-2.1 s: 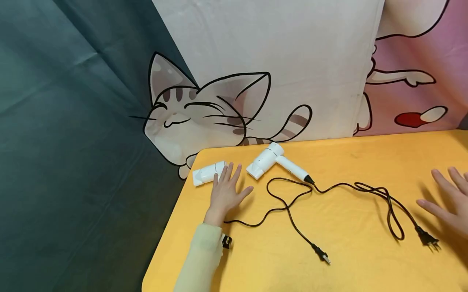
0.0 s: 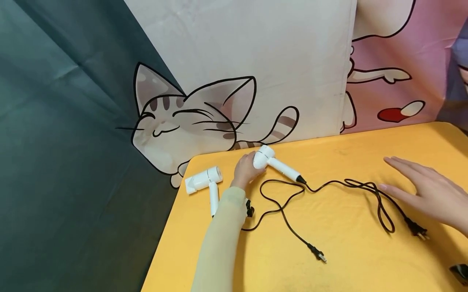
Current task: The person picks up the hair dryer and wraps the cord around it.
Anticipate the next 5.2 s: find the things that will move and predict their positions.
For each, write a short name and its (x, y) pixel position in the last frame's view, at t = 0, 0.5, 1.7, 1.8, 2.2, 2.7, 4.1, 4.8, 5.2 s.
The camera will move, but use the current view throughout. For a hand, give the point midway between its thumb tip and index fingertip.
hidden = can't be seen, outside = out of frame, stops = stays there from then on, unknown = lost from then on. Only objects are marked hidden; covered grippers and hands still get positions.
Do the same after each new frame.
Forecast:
white hair dryer with black cord: (269, 160) (268, 159) (274, 156) (275, 155) (279, 154) (284, 156) (289, 172) stops
left hand: (260, 161) (259, 159) (265, 157) (266, 157) (270, 157) (275, 160) (270, 165) (273, 169) (278, 174)
right hand: (384, 171) (367, 169) (304, 164) (303, 165) (303, 167) (309, 169) (320, 171) stops

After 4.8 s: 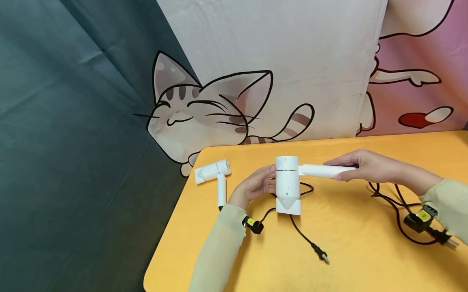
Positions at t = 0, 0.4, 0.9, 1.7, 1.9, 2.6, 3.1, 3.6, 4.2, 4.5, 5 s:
white hair dryer with black cord: (298, 173) (300, 174) (299, 173) (291, 166) (288, 165) (290, 167) (290, 169) (292, 171) (294, 176) (293, 173) (291, 165)
right hand: (331, 172) (333, 173) (334, 170) (360, 168) (356, 177) (359, 194) (365, 190) (367, 177) (356, 164) (344, 164) (344, 164)

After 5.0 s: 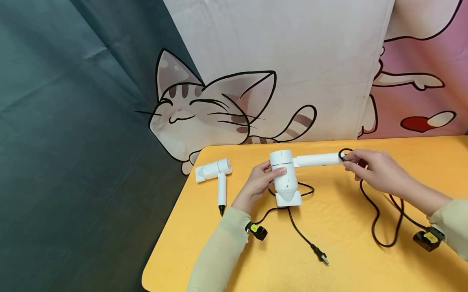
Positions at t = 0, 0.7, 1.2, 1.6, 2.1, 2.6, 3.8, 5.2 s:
white hair dryer with black cord: (292, 165) (292, 163) (293, 164) (294, 167) (297, 175) (297, 179) (290, 166) (294, 164)
left hand: (285, 165) (283, 164) (283, 166) (284, 171) (286, 176) (287, 178) (282, 167) (283, 166)
right hand: (346, 166) (343, 171) (347, 178) (354, 176) (361, 171) (357, 168) (346, 171) (340, 187)

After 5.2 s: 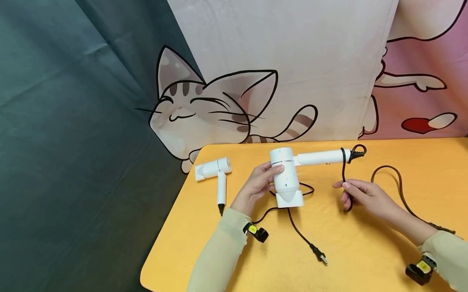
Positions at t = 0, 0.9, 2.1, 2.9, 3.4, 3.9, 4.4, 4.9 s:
white hair dryer with black cord: (294, 164) (296, 170) (298, 177) (295, 168) (291, 163) (294, 163) (295, 166) (297, 170)
left hand: (284, 166) (285, 171) (288, 176) (285, 168) (283, 163) (284, 164) (285, 167) (288, 171)
right hand: (340, 187) (353, 181) (355, 167) (345, 167) (340, 178) (341, 181) (345, 179) (352, 175)

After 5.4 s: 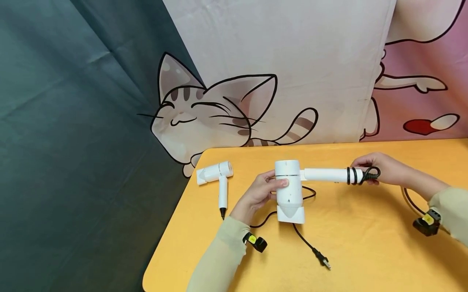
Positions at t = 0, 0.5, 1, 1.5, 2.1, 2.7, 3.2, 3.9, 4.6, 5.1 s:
white hair dryer with black cord: (300, 178) (304, 182) (305, 182) (302, 175) (299, 167) (295, 162) (296, 162) (300, 165) (302, 169) (303, 175)
left hand: (289, 179) (293, 182) (294, 181) (292, 174) (289, 167) (286, 163) (286, 163) (289, 166) (291, 171) (291, 176)
right hand: (355, 173) (356, 171) (356, 166) (351, 166) (347, 168) (341, 179) (340, 182) (345, 180) (346, 175) (351, 168)

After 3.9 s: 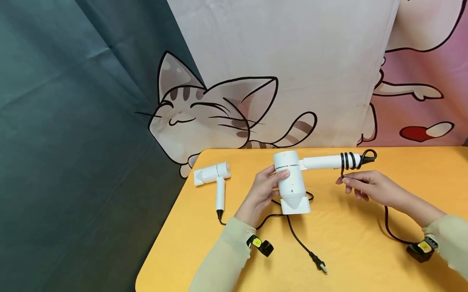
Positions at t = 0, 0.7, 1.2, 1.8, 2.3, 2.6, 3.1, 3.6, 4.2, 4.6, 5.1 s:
white hair dryer with black cord: (299, 168) (302, 172) (302, 178) (301, 183) (299, 179) (295, 172) (291, 168) (294, 167) (294, 168) (295, 169) (299, 172)
left hand: (289, 169) (291, 173) (290, 179) (291, 181) (288, 175) (285, 171) (281, 168) (283, 168) (283, 168) (284, 169) (287, 173)
right hand: (343, 184) (345, 178) (350, 172) (347, 169) (345, 166) (336, 169) (328, 178) (328, 184) (329, 184) (331, 182) (345, 178)

